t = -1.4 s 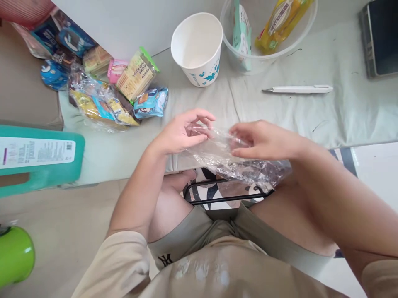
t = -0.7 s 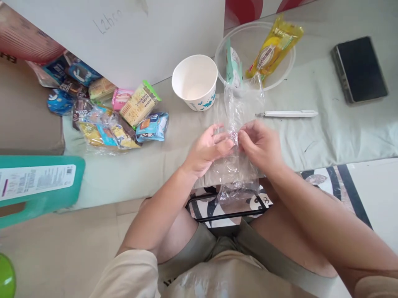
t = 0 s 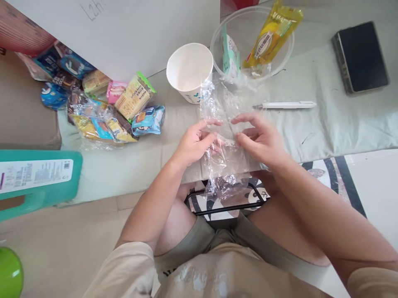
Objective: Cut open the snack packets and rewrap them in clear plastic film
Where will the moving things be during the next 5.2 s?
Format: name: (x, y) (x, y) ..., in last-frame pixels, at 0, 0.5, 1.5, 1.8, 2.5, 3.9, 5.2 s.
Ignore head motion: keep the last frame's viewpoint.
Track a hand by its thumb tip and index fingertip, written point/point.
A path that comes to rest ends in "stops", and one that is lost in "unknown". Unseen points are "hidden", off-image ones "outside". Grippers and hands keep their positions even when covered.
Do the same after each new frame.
clear plastic film sheet: (223, 141) (234, 153) (226, 139) (233, 126) (231, 125) (232, 119) (232, 118)
left hand: (223, 135)/(222, 127) (210, 139)/(217, 140) (208, 131)/(200, 106) (221, 135)/(219, 131) (205, 116)/(202, 126) (218, 136)/(215, 131) (210, 128)/(203, 134)
right hand: (234, 132)/(233, 129) (237, 129)/(243, 135) (229, 134)/(235, 122) (239, 122)/(250, 123) (240, 117)/(254, 121) stops

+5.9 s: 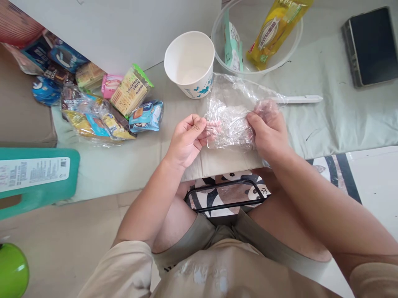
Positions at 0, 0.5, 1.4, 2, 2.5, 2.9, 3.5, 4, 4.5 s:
clear plastic film sheet: (233, 116) (233, 118) (229, 122) (230, 120) (235, 118) (232, 136) (230, 122) (229, 123) (229, 138)
left hand: (210, 115)/(197, 127) (220, 127)/(206, 129) (222, 133)/(218, 135) (221, 134)/(211, 134) (205, 119)/(201, 117) (223, 137)/(208, 103) (220, 128)/(213, 126) (217, 130)/(217, 127) (207, 126)/(210, 141)

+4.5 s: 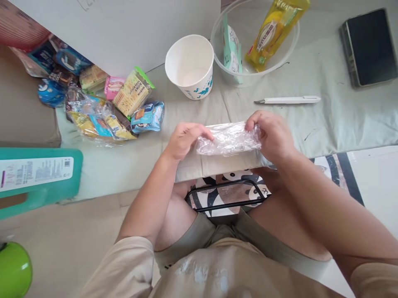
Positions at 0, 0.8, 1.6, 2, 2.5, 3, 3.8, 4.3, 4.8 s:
clear plastic film sheet: (228, 138) (229, 160) (225, 154) (224, 143) (222, 137) (229, 132) (187, 66) (184, 66) (194, 89)
left hand: (206, 126)/(210, 141) (206, 153)/(215, 143) (218, 142)/(229, 136) (226, 141)/(231, 128) (226, 136)/(225, 122) (232, 139)/(227, 133) (191, 114)/(188, 120) stops
right hand: (251, 117)/(249, 132) (241, 120)/(240, 117) (226, 165)/(232, 164) (221, 156)/(217, 155) (223, 142)/(229, 125) (225, 131)/(226, 131) (198, 64)/(187, 62) (187, 72)/(183, 68) (157, 43)/(170, 57)

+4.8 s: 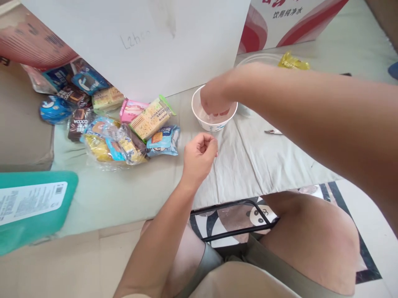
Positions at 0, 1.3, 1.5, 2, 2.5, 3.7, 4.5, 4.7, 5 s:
light blue snack packets: (163, 142) (242, 156) (254, 148) (235, 148) (226, 151) (227, 149) (220, 145) (218, 143) (235, 154)
clear plastic film sheet: hidden (229, 167) (247, 156) (242, 149) (229, 152) (232, 150) (224, 144) (220, 142) (237, 152)
white utility knife: (275, 132) (275, 132) (275, 132) (275, 132) (287, 145) (255, 157) (265, 157) (272, 154) (288, 139)
left hand: (217, 141)/(215, 146) (227, 153)/(225, 147) (242, 161)/(241, 156) (248, 154)/(229, 140) (236, 158)/(222, 138) (238, 160)/(218, 130) (219, 151)/(200, 124) (216, 148)/(197, 123) (241, 162)/(218, 136)
right hand: (188, 77)/(198, 90) (259, 155)/(244, 153) (275, 144)/(254, 146) (289, 136)/(283, 126) (280, 148)/(269, 143) (258, 159)/(250, 158) (264, 159)/(256, 162) (271, 155)/(265, 156) (286, 141)/(277, 136)

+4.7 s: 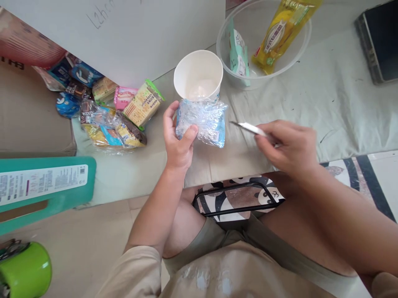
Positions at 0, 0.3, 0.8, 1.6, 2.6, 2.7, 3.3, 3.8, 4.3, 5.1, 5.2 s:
light blue snack packets: (201, 123) (221, 133) (224, 137) (232, 139) stops
clear plastic film sheet: (203, 122) (223, 132) (220, 134) (226, 136) (241, 128) (243, 123) (210, 124) (211, 132) (222, 134) (226, 147) (225, 146)
white utility knife: (256, 130) (283, 112) (290, 102) (300, 105) stops
left hand: (195, 127)/(178, 104) (225, 142)/(203, 115) (211, 129)/(201, 123) (189, 130)/(186, 119) (198, 131)/(199, 135) (196, 124)/(196, 128) (191, 110)/(182, 104) (180, 110)/(172, 110) (202, 133)/(192, 116) (193, 181)/(194, 186) (191, 189)/(191, 193)
right hand: (260, 131)/(254, 133) (285, 114)/(275, 110) (287, 104)/(284, 99) (279, 124)/(270, 128) (286, 109)/(272, 113) (306, 103)/(287, 101) (242, 136)/(232, 120) (252, 146)/(245, 150) (251, 164)/(234, 163) (259, 156)/(247, 148) (259, 144)/(247, 130)

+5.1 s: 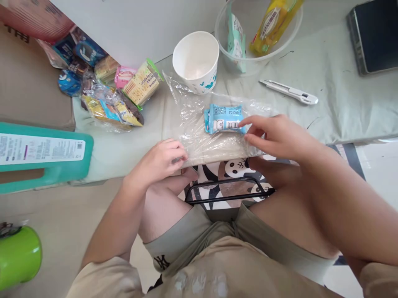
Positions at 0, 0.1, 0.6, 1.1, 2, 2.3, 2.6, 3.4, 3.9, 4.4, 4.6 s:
light blue snack packets: (225, 119) (225, 119) (219, 121) (223, 120) (257, 92) outside (245, 41) stops
clear plastic film sheet: (216, 127) (217, 128) (219, 119) (219, 119) (219, 119) (219, 119) (219, 119) (222, 127) (215, 126) (197, 127) (197, 134)
left hand: (185, 159)/(185, 165) (182, 167)/(181, 170) (206, 118)/(216, 109) (199, 134)/(203, 110) (211, 134)/(210, 115) (211, 135)/(210, 116) (211, 135)/(210, 117) (197, 135)/(195, 119) (182, 116)/(171, 96) (164, 107)/(169, 104) (164, 111)/(167, 113)
right hand: (247, 137)/(237, 130) (248, 126)/(238, 113) (224, 132)/(217, 108) (227, 129)/(224, 110) (244, 111)/(251, 87) outside outside/(276, 13) (252, 108)/(260, 89) (260, 95)/(257, 96) (239, 133)/(237, 137) (243, 133)/(243, 135)

